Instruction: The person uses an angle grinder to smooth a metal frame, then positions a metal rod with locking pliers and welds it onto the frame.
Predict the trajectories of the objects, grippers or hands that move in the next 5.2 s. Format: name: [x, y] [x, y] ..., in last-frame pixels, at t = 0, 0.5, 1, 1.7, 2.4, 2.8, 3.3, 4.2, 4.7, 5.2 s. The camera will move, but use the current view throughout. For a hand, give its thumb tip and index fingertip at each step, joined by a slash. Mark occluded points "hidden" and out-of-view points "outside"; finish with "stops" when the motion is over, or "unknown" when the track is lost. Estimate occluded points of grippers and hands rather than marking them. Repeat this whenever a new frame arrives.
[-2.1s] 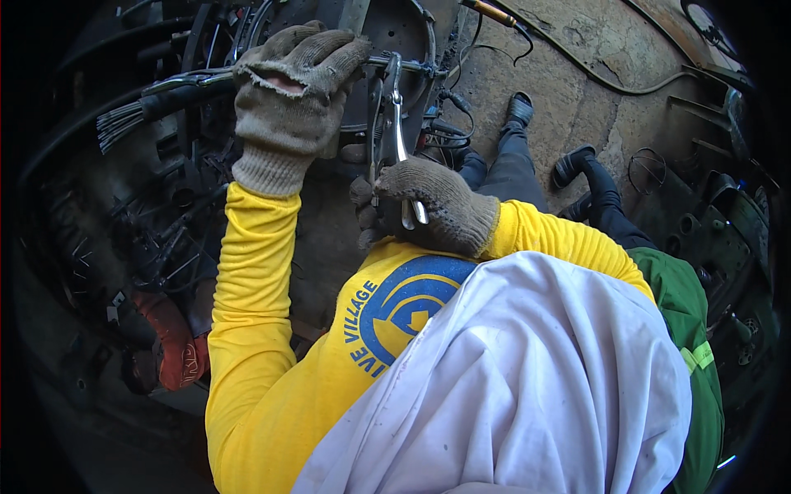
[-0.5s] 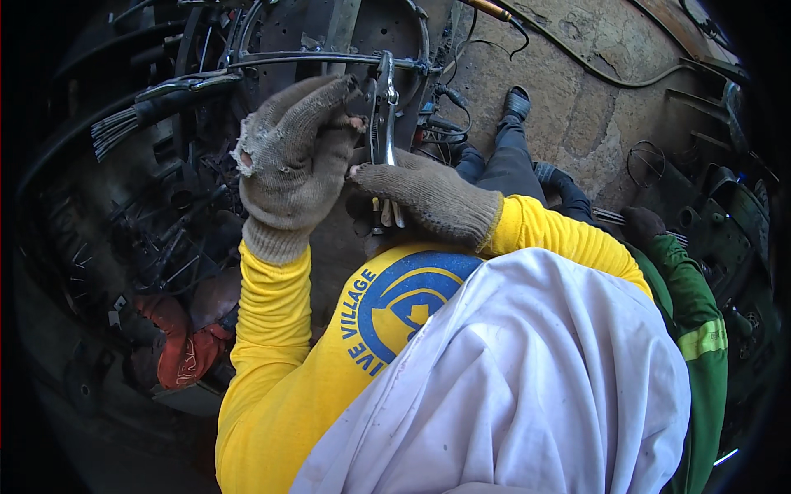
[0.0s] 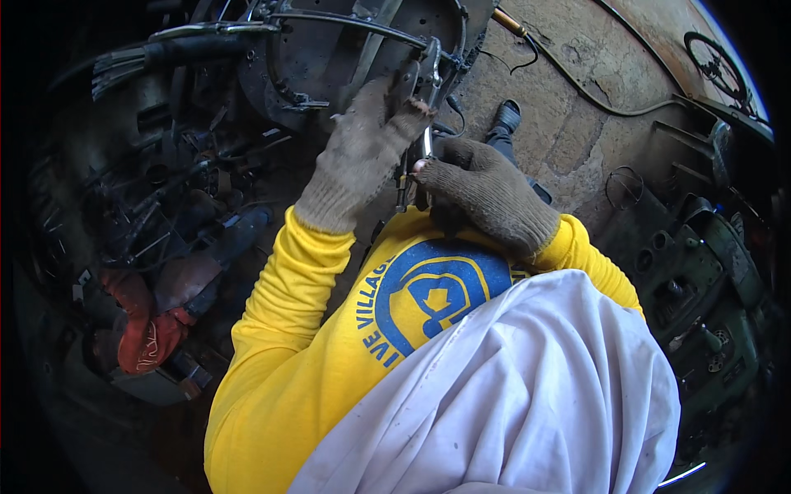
silver locking pliers: [421, 114] [438, 104] [419, 126] [311, 147] [315, 142] [322, 141] [441, 148] [436, 115] [430, 116] [436, 118]
left hand: [418, 115]/[402, 78] [433, 93]/[437, 87] [422, 135]/[429, 113] [309, 104]/[317, 105] [273, 119]/[323, 90] [284, 112]/[339, 84] [449, 105]/[427, 94] [435, 84]/[418, 69] [449, 100]/[424, 80] [459, 111]/[428, 75]
right hand: [411, 168]/[416, 178] [420, 169]/[423, 171] [440, 186]/[448, 174] [436, 196]/[436, 154] [442, 148]/[429, 159] [437, 180]/[443, 130] [435, 164]/[413, 171] [432, 183]/[433, 122] [424, 197]/[419, 136] [423, 185]/[411, 154]

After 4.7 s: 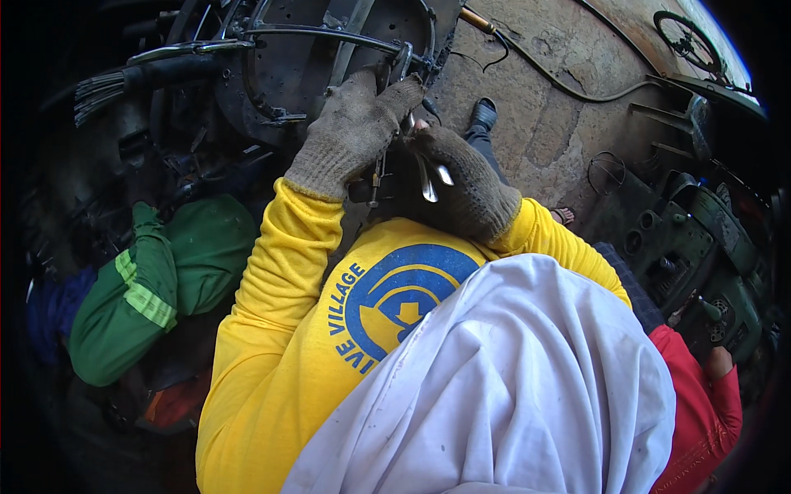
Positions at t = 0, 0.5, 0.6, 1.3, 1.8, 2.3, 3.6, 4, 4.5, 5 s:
silver locking pliers: [403, 121] [410, 121] [416, 129] [432, 127] [462, 133] [429, 81] [418, 117] [394, 125] [386, 131] [385, 129]
left hand: [420, 103]/[395, 86] [431, 113]/[398, 81] [417, 115]/[403, 87] [355, 59]/[378, 31] [328, 57]/[371, 34] [341, 36]/[377, 17] [330, 39]/[361, 13] [326, 39]/[349, 11] [337, 36]/[349, 14] [352, 37]/[358, 22]
right hand: [404, 201]/[394, 141] [402, 189]/[388, 160] [403, 194]/[389, 164] [451, 168]/[413, 174] [445, 181]/[413, 169] [388, 180]/[371, 153] [376, 172]/[359, 153] [374, 159]/[355, 151] [371, 176]/[386, 181] [375, 166]/[391, 171]

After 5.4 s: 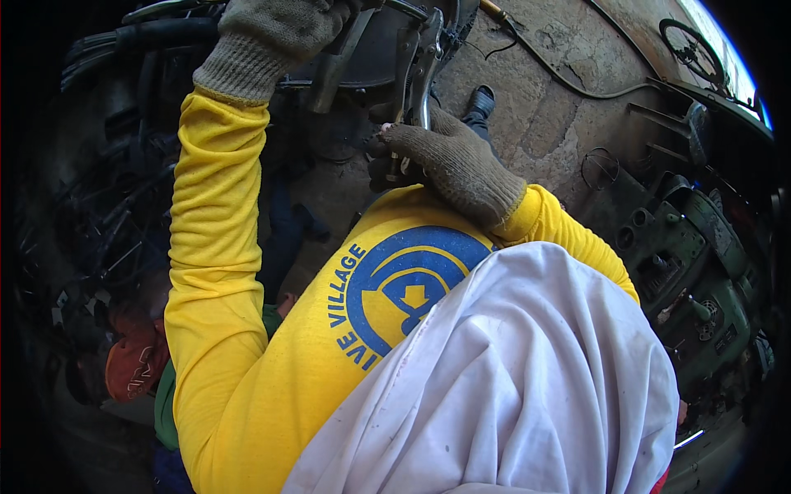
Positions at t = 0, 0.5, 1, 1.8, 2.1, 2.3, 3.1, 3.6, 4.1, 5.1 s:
silver locking pliers: [419, 82] [416, 82] [409, 80] [383, 125] stops
left hand: outside outside outside outside/[323, 42] outside/[322, 41] outside/[327, 40] [359, 10]/[345, 37] [365, 43]/[338, 48] [343, 15]/[348, 48] [360, 9]/[353, 33]
right hand: [379, 131]/[382, 136] [391, 131]/[386, 128] [393, 132]/[387, 127] [536, 44]/[532, 53] [535, 28]/[532, 32] [524, 15]/[522, 17] outside outside outside outside

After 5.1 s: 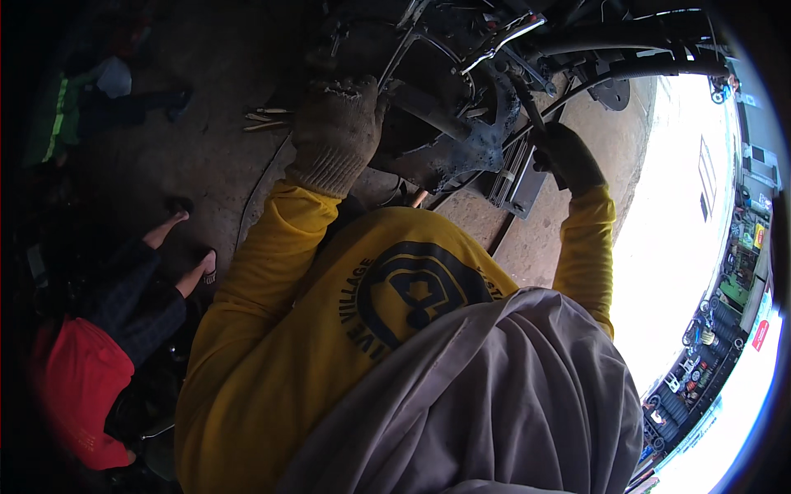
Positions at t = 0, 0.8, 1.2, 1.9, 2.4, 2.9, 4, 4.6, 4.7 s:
hammer: [528, 104] outside [402, 28] [388, 21] [408, 9] [489, 16] [524, 76] hidden hidden
left hand: [386, 100]/[364, 94] [397, 97]/[372, 96] [387, 100]/[370, 100] [378, 112]/[374, 94] [387, 98]/[376, 95] [351, 78]/[342, 74] [381, 90]/[375, 70] [322, 113]/[333, 104] [319, 114]/[328, 109]
right hand: [532, 131]/[533, 139] [529, 21]/outside [482, 19]/[423, 9] [474, 15]/outside [486, 33]/[445, 1] [522, 58]/[502, 26] [525, 98]/[525, 85] [508, 42]/[509, 40] [517, 57]/[520, 54]

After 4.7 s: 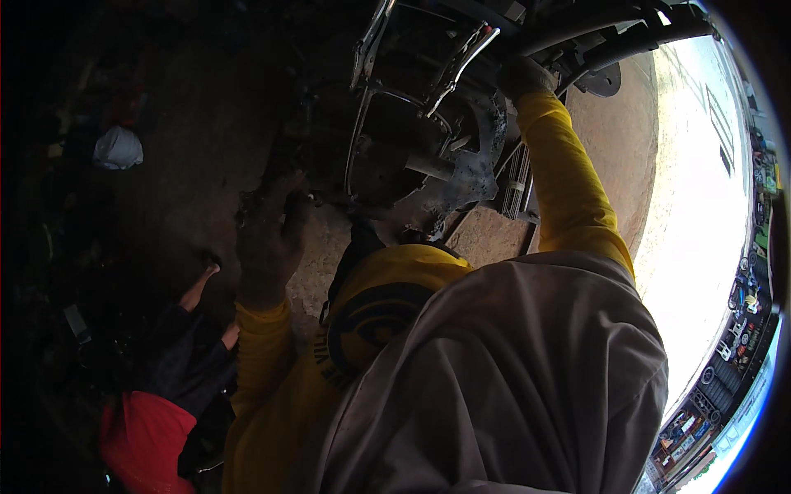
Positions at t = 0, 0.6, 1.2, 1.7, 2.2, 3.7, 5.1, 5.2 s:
locking pliers with red lever: [459, 69] [459, 69] [459, 69] [452, 69] [450, 71] [455, 86] [478, 139] [458, 170]
left hand: [300, 195]/[304, 192] [312, 200]/[316, 201] [317, 226]/[318, 222] [357, 237]/[362, 231] [363, 235]/[370, 219] [362, 232]/[375, 208] [408, 222]/[399, 167] [428, 230]/[411, 155]
right hand: [493, 64]/[496, 58] [493, 67]/[490, 58] [466, 32]/[467, 31] [477, 16]/[480, 14] [470, 12]/[482, 14] [485, 23]/[495, 18] [558, 94]/[580, 99] [506, 142]/[535, 152]

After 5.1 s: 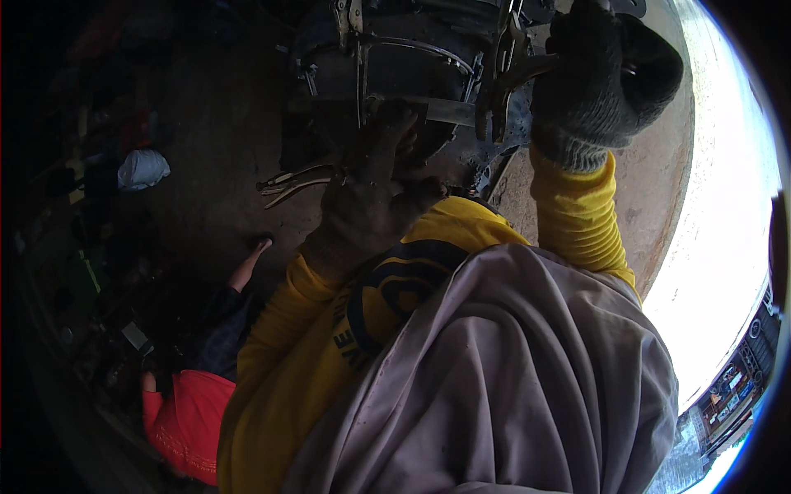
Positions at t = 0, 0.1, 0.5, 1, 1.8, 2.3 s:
locking pliers with red lever: [504, 74] [485, 115] [425, 154] [424, 201] [428, 202] [431, 202]
left hand: [442, 182]/[420, 122] [466, 189]/[431, 105] [452, 178]/[450, 107] [436, 225]/[457, 161] [427, 224]/[460, 180] [428, 231]/[442, 177]
right hand: [593, 11]/[622, 18] [542, 75]/[580, 86] [486, 242]/[490, 163] [482, 171]/[476, 147] [475, 180]/[473, 157] [472, 170]/[474, 158]

